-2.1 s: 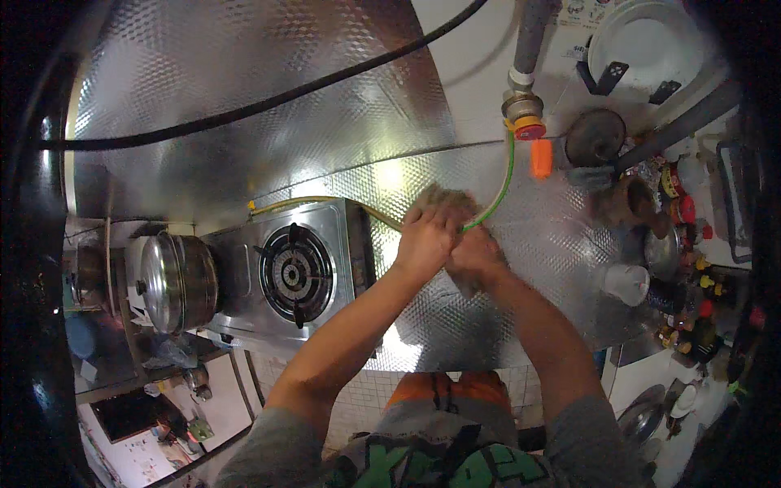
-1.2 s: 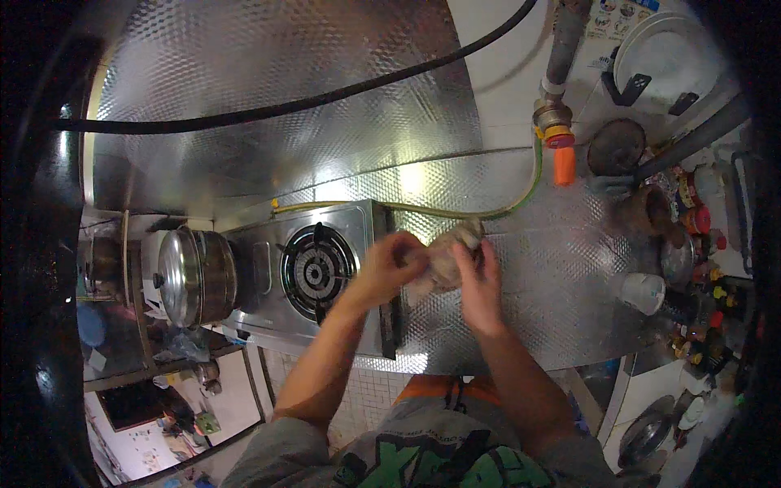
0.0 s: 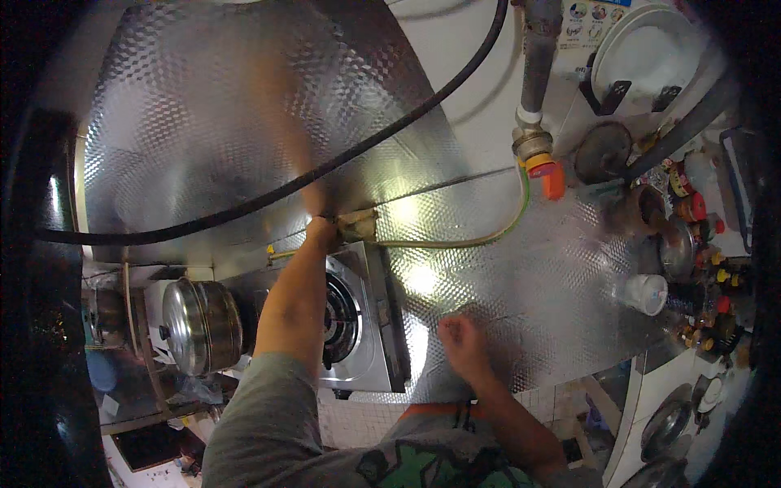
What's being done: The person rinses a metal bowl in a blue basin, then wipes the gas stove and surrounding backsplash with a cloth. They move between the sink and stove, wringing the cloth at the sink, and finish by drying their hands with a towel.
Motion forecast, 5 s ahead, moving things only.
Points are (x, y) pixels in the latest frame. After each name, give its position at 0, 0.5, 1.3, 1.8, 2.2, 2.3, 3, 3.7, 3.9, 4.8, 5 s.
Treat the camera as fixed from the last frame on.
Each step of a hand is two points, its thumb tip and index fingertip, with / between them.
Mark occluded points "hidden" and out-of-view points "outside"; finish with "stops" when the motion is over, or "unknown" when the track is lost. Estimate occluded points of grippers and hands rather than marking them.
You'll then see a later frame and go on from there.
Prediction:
beige cleaning cloth: (354, 226) (284, 223) (443, 368) (346, 461) outside outside outside outside outside (462, 349) (473, 327)
left hand: (335, 216)/(326, 213) (269, 224)/(272, 214) (426, 376)/(424, 364) (337, 477)/(330, 466) outside outside outside outside outside (442, 437)/(435, 423) (433, 441)/(430, 428)
right hand: (439, 329)/(443, 324) (460, 333)/(462, 331) (472, 365)/(468, 342) (363, 447)/(368, 437) outside outside outside outside outside (469, 353)/(487, 330) (435, 345)/(454, 318)

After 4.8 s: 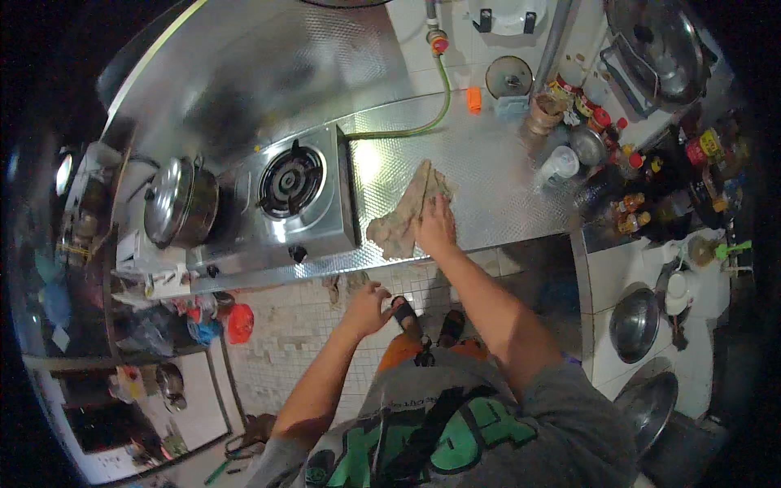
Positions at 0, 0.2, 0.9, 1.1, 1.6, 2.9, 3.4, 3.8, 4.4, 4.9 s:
beige cleaning cloth: (410, 215) (419, 202) (454, 177) (395, 201) (527, 206) (571, 209) (477, 216) (379, 239) (397, 238) (484, 224)
left hand: (393, 309)/(386, 294) (385, 310)/(381, 297) (385, 204)/(382, 201) (389, 211)/(387, 210) (427, 256)/(425, 254) (429, 266)/(430, 261) (383, 307)/(390, 298) (352, 297)/(351, 280) (394, 267)/(400, 235) (479, 248)/(492, 228)
right hand: (417, 219)/(430, 197) (387, 217)/(404, 193) (416, 196)/(437, 174) (368, 238)/(378, 209) (511, 232)/(517, 204) (559, 222)/(572, 197) (443, 238)/(460, 208) (354, 279)/(358, 251) (468, 294)/(475, 282) (518, 331)/(522, 328)

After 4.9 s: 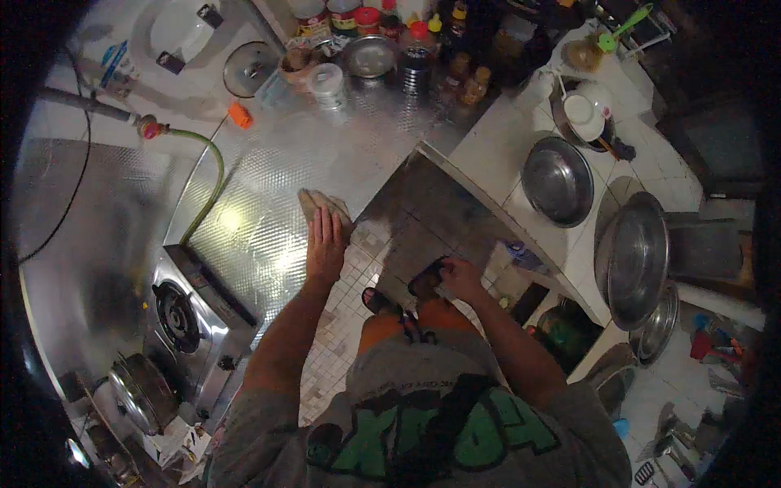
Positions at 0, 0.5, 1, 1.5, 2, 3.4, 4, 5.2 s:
beige cleaning cloth: (326, 217) (376, 159) (422, 130) (495, 157) (559, 192) (433, 184) (396, 261) (438, 480)
small steel bowl: (558, 182) (558, 182) (561, 181) (576, 237) (543, 290) (564, 218) (570, 184) (570, 184)
left hand: (340, 240)/(334, 214) (397, 180)/(393, 146) (444, 147)/(447, 124) (511, 177)/(523, 157) (576, 204)/(589, 186) (437, 213)/(449, 190) (408, 251)/(415, 250) (447, 483)/(440, 479)
right hand: (442, 271)/(445, 262) (485, 269)/(486, 263) (545, 225)/(538, 225) (557, 286)/(552, 282) (510, 341)/(506, 335) (552, 245)/(544, 246) (455, 313)/(452, 310) outside

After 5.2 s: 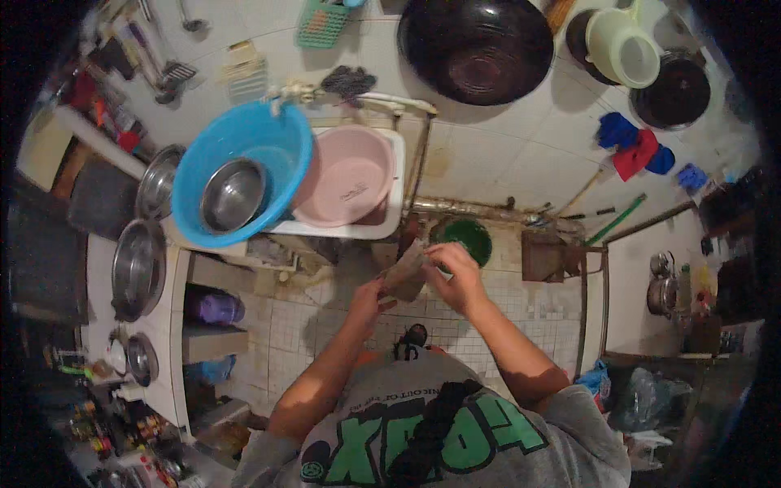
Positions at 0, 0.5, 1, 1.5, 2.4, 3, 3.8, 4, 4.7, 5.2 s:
beige cleaning cloth: (406, 271) (489, 217) (543, 187) (582, 146) (567, 128) (553, 123) hidden hidden hidden hidden
left hand: (380, 277)/(391, 281) (460, 221)/(459, 225) (521, 176)/(519, 171) (560, 117)/(564, 111) (570, 144)/(571, 132) (553, 233)/(554, 223) (708, 164)/(712, 153) (692, 232)/(696, 221) (683, 260)/(681, 257) (680, 227)/(675, 224)
right hand: (427, 268)/(433, 262) (524, 187)/(530, 191) (567, 160)/(571, 164) (623, 123)/(622, 124) (605, 155)/(604, 154) (579, 291)/(578, 292) (637, 340)/(631, 341) (647, 331)/(641, 335) (684, 277)/(680, 279) (696, 243)/(693, 244)

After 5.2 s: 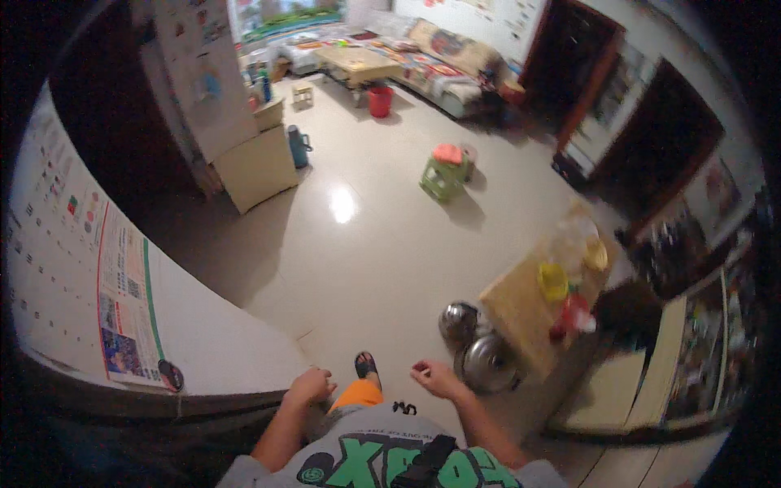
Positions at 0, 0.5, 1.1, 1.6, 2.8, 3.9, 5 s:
left hand: (336, 385)/(330, 376) (365, 243)/(359, 238) (286, 247)/(280, 256) (251, 240)/(248, 251) (239, 259)/(247, 270) (458, 236)/(445, 275) (289, 277)/(285, 292)
right hand: (412, 373)/(416, 369) (393, 250)/(397, 250) (319, 176)/(322, 179) (256, 187)/(257, 189) (191, 265)/(196, 272) (357, 378)/(392, 346) (272, 233)/(277, 238)

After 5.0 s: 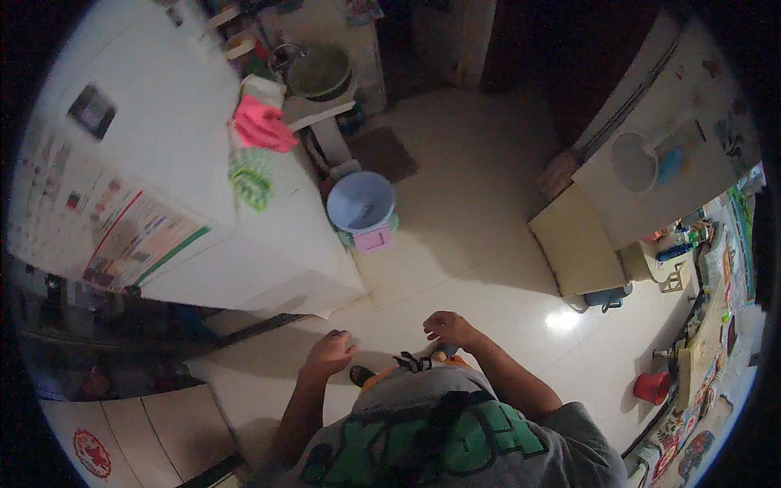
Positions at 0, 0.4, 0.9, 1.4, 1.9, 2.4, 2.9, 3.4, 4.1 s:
chrome faucet handle: (277, 59) (277, 59) (277, 59) (277, 59) (277, 59) (286, 64) (284, 74) (283, 66) (283, 66)
left hand: (353, 347)/(345, 337) (395, 290)/(386, 284) (420, 141)/(412, 141) (388, 123)/(379, 129) (321, 88)/(324, 93) (297, 79)/(297, 84) (292, 80)/(298, 81) (305, 78)/(306, 83) (321, 87)/(322, 89)
right hand: (423, 325)/(423, 327) (481, 251)/(476, 256) (475, 143)/(473, 150) (428, 78)/(429, 84) (364, 59)/(368, 67) (328, 80)/(329, 85) (321, 92)/(321, 96) (318, 85)/(317, 86) (319, 82)/(317, 90)

